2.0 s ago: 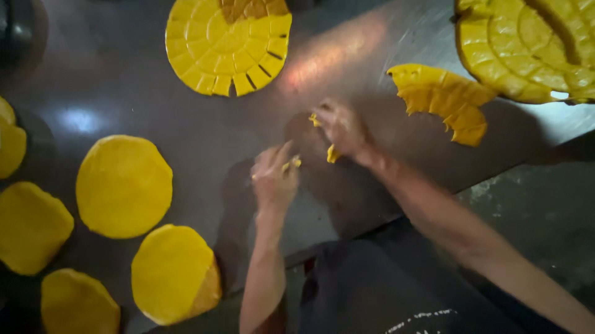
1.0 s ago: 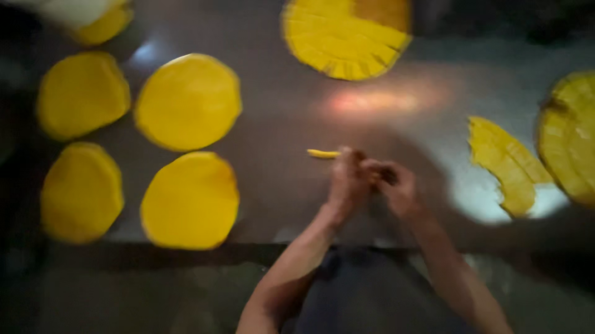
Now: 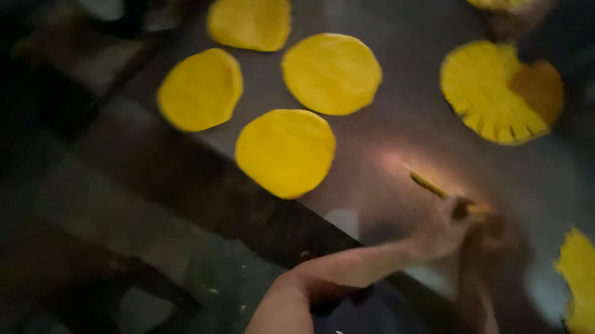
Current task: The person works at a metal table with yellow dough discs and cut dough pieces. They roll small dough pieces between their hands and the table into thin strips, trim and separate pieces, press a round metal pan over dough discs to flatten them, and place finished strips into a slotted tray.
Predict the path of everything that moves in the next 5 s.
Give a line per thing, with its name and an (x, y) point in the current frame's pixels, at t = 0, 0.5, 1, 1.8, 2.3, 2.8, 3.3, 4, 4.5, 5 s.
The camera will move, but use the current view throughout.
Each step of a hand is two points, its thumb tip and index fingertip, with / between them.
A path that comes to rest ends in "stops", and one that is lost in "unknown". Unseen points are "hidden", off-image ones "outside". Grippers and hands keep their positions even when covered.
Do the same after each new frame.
thin yellow dough strip: (428, 185) (428, 185) (428, 185) (428, 185) (428, 185) (428, 185) (572, 170) outside hidden hidden
yellow dough piece: (477, 211) (465, 231) (498, 232) (390, 211) (407, 220) (387, 204) (537, 188) outside hidden hidden
torn scored yellow dough sheet: (578, 274) (578, 274) (578, 274) (578, 274) (578, 274) (578, 274) (578, 274) (578, 274) (578, 274) (580, 320)
left hand: (476, 218)/(472, 206) (460, 219)/(465, 223) (450, 197)/(464, 190) (377, 238)/(385, 221) (365, 220)/(366, 209) (377, 202)/(377, 198) (389, 186)/(401, 173) (378, 198)/(377, 180) (456, 205)/(463, 192) (529, 252)/(537, 248)
right hand: (493, 216)/(492, 216) (479, 230)/(483, 231) (544, 238)/(529, 234) (396, 230)/(392, 219) (365, 207)/(365, 185) (402, 218)/(398, 205) (406, 194)/(408, 189) outside outside (558, 261)/(570, 258)

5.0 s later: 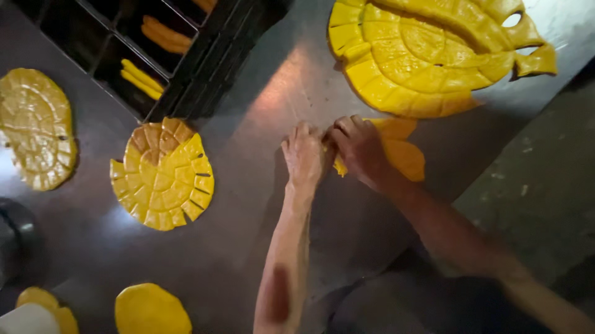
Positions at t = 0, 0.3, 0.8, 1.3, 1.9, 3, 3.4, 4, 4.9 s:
yellow dough piece: hidden (321, 172) (268, 232) (250, 297) (277, 293) (269, 274) (266, 267) (259, 265) (259, 265)
yellow dough piece: hidden hidden hidden hidden hidden hidden hidden (413, 150) (375, 213)
torn scored yellow dough sheet: (395, 147) (393, 148) (370, 142) (370, 142) (370, 142) (370, 142) (370, 142) (371, 137) (362, 140)
left hand: (330, 144)/(326, 135) (313, 170)/(313, 163) (273, 230)/(263, 225) (255, 281)/(254, 273) (299, 282)/(273, 276) (275, 279)/(267, 275) (268, 269)/(263, 271) (359, 191)/(370, 168) (358, 219)/(361, 205)
right hand: (334, 142)/(331, 133) (331, 143)/(329, 135) (282, 192)/(280, 192) (263, 271)/(267, 264) (296, 247)/(280, 236) (264, 261)/(242, 255) (292, 249)/(279, 247) (414, 153)/(428, 144) (377, 221)/(378, 196)

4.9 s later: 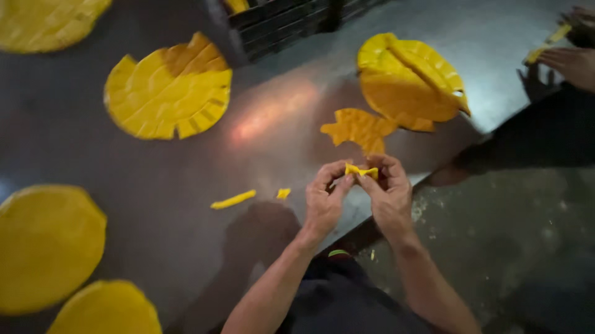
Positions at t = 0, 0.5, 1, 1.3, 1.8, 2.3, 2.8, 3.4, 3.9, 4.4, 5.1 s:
yellow dough piece: (233, 199) (233, 199) (233, 199) (233, 199) (233, 199) (233, 199) (233, 199) (243, 184) (252, 171) outside hidden
yellow dough piece: (362, 172) (306, 200) (228, 234) hidden hidden hidden (235, 249) (236, 187) (263, 175) outside hidden
left hand: (345, 176)/(350, 167) (294, 206)/(295, 204) (197, 250)/(186, 232) (241, 250)/(222, 229) (246, 254)/(238, 247) (236, 263)/(227, 256) (229, 257)/(224, 253) (232, 196)/(224, 188) (252, 209)/(232, 192) (242, 211)/(228, 199) (320, 149)/(320, 133)
right hand: (363, 175)/(370, 155) (306, 197)/(306, 199) (263, 264)/(254, 240) (247, 234)/(228, 227) (221, 220)/(209, 212) (220, 231)/(196, 223) (240, 245)/(226, 234) (250, 188)/(243, 180) (265, 167)/(258, 154) outside (396, 141)/(399, 135)

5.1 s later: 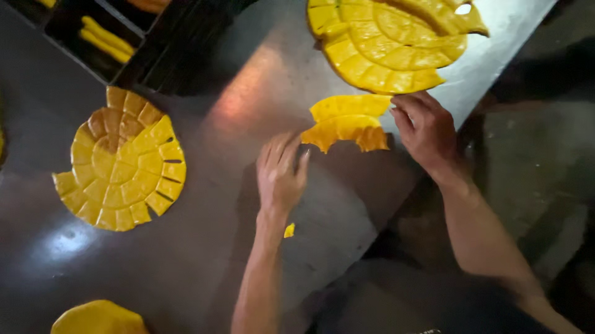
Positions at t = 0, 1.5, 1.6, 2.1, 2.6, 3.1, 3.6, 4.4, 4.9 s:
yellow dough piece: hidden (245, 271) (249, 288) (258, 291) (292, 255) (293, 256) (253, 271) (268, 235) (255, 271)
yellow dough piece: hidden (245, 241) (251, 250) (248, 207) (251, 213) stops
left hand: (304, 155)/(296, 138) (254, 267)/(238, 257) (255, 277)/(244, 271) (255, 282)/(250, 276) (272, 243)/(285, 238) (269, 247)/(282, 243) (242, 267)/(254, 253) (267, 243)/(269, 242) (240, 271)/(235, 267)
right hand: (391, 113)/(392, 103) (257, 253)/(248, 240) (253, 263)/(252, 250) (279, 203)/(263, 191) (304, 228)/(298, 219) (301, 243)/(293, 237) (293, 255)/(286, 252) (260, 190)/(262, 203) (253, 226)/(254, 222)

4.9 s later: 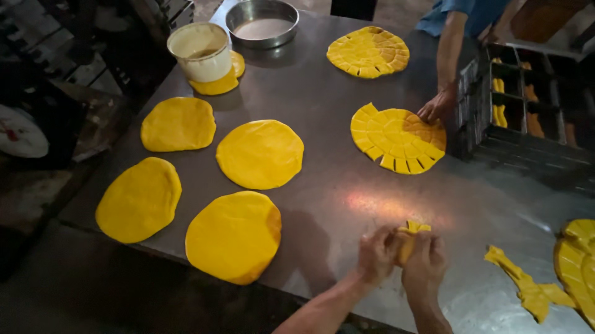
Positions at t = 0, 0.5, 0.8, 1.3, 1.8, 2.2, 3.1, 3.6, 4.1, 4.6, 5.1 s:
yellow dough piece: (403, 247) (369, 260) (381, 259) (371, 255) (361, 251) (371, 241) (378, 236) stops
yellow dough piece: (417, 227) (417, 227) (417, 227) (417, 227) (417, 227) (417, 227) (434, 253) (449, 266) (426, 285) (433, 285) (441, 286)
left hand: (403, 234)/(399, 231) (368, 289)/(382, 270) (359, 279)/(374, 259) (353, 288)/(354, 279) (353, 256)/(355, 247) (350, 245)/(349, 239) (425, 246)/(426, 250) (446, 251)/(440, 247) (418, 295)/(431, 273) (414, 290)/(417, 285) (415, 278)/(416, 267)
right hand: (423, 235)/(414, 237) (402, 257)/(407, 242) (375, 282)/(369, 266) (357, 262)/(353, 245) (361, 244)/(361, 229) (389, 254)/(389, 246) (448, 248)/(441, 247) (468, 266)/(454, 268) (436, 292)/(438, 274) (437, 266)/(440, 252) (428, 246)/(427, 231)

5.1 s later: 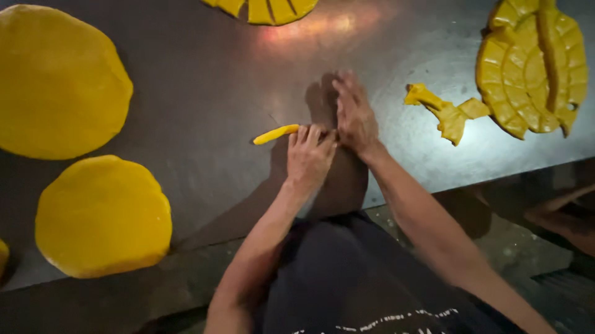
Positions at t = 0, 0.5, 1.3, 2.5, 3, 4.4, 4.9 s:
yellow dough piece: (275, 134) (281, 131) (343, 151) hidden hidden hidden hidden
torn scored yellow dough sheet: (447, 113) (447, 113) (447, 113) (447, 113) (441, 117) (349, 79) hidden
left hand: (335, 150)/(334, 137) (275, 142)/(268, 129) (332, 167)/(333, 142) (335, 116)/(335, 94) (420, 104)/(419, 97) (304, 102)/(298, 94) (328, 89)/(323, 83)
right hand: (342, 104)/(337, 86) (306, 138)/(300, 123) (354, 156)/(346, 141) (522, 46)/(528, 44) (432, 128)/(445, 107) (364, 79)/(360, 70) (339, 64)/(334, 60)

